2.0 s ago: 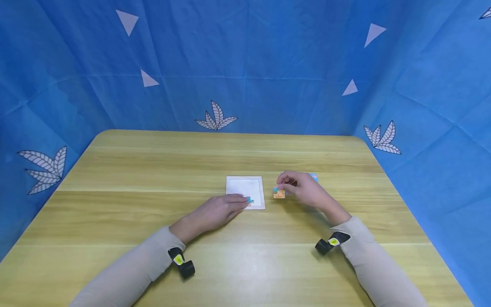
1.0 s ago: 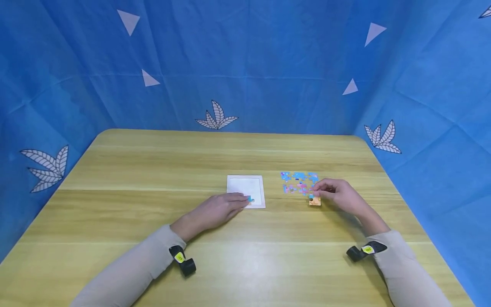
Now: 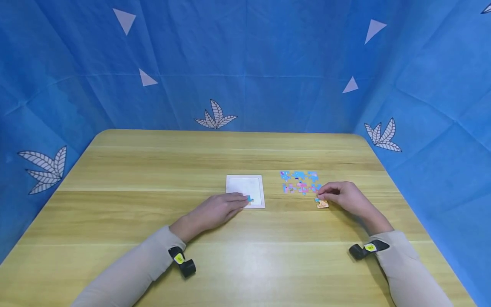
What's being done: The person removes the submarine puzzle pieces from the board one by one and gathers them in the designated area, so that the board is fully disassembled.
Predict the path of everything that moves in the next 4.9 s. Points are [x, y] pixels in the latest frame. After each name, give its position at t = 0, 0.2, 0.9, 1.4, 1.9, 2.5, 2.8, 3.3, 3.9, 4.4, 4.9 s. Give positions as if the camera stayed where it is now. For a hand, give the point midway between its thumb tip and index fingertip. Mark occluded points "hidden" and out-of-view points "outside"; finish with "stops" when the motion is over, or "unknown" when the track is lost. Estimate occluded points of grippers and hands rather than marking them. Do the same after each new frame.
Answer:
left hand: [247, 205] [247, 205] [247, 205] [245, 205] [236, 204] stops
right hand: [319, 196] [318, 196] [304, 192] [280, 192] [262, 195] [249, 198] stops

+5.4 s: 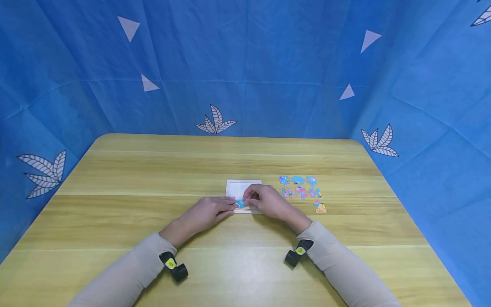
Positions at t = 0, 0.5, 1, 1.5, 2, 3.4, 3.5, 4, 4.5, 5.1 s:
blue edge puzzle piece: [242, 204] [243, 202] [249, 198] [262, 198] [276, 197] [305, 206] [305, 207] stops
right hand: [246, 201] [247, 199] [252, 193] [265, 194] [279, 194] [306, 202] [306, 202] [306, 202] [306, 203] [290, 198]

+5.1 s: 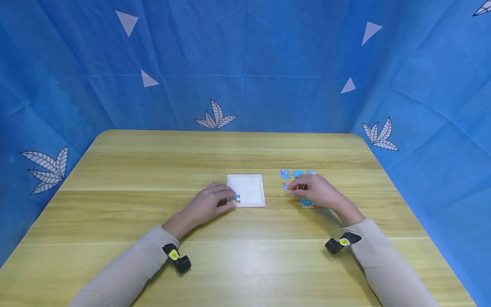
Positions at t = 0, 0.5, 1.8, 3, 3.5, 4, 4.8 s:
orange and blue corner puzzle piece: [236, 199] [236, 199] [235, 198] [257, 195] [280, 196] [290, 201] [291, 203]
right hand: [290, 192] [263, 193] [237, 196] [258, 186] [279, 189] [287, 192] [289, 194]

